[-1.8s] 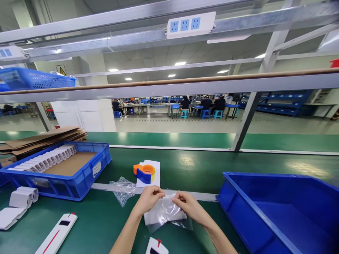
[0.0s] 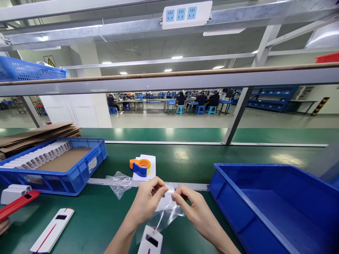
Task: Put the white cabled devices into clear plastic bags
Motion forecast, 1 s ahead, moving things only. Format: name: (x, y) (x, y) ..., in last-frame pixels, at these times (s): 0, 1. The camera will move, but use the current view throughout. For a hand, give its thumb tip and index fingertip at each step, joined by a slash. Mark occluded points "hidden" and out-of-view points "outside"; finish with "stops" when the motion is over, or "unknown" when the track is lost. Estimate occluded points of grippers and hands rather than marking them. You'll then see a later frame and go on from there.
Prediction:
clear plastic bag: (165, 210) (173, 207)
right hand: (172, 192)/(179, 204) (180, 190)/(183, 200)

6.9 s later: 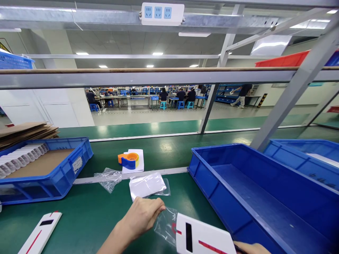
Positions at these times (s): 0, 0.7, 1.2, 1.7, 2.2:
clear plastic bag: (167, 226) (166, 228) (176, 232) (177, 235) (177, 238)
white cabled device with red stripe: hidden hidden (180, 192) (176, 190) (170, 193)
left hand: (162, 206)/(161, 213) (162, 207)/(160, 215) (167, 213)/(165, 220) (171, 215)/(167, 221) (173, 219)/(168, 226)

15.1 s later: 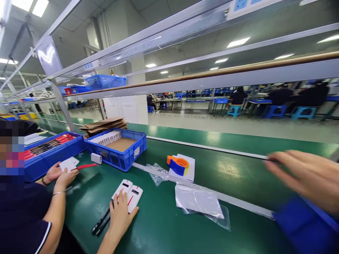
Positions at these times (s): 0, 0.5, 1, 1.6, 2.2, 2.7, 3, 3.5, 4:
white cabled device with red stripe: (131, 200) (162, 204) (208, 217) (259, 220) (270, 214) (238, 209) (245, 212) (242, 210) (250, 212)
clear plastic bag: (199, 201) (199, 201) (199, 201) (199, 200) (203, 205) (204, 233) (210, 230) (217, 230) (219, 235)
left hand: (132, 208)/(126, 194) (159, 207)/(165, 205) (207, 225)/(205, 209) (204, 188)/(199, 188) (200, 191)/(200, 196) (206, 216)/(204, 220) (216, 219)/(210, 221) (216, 222)/(213, 227) (222, 226)/(217, 219)

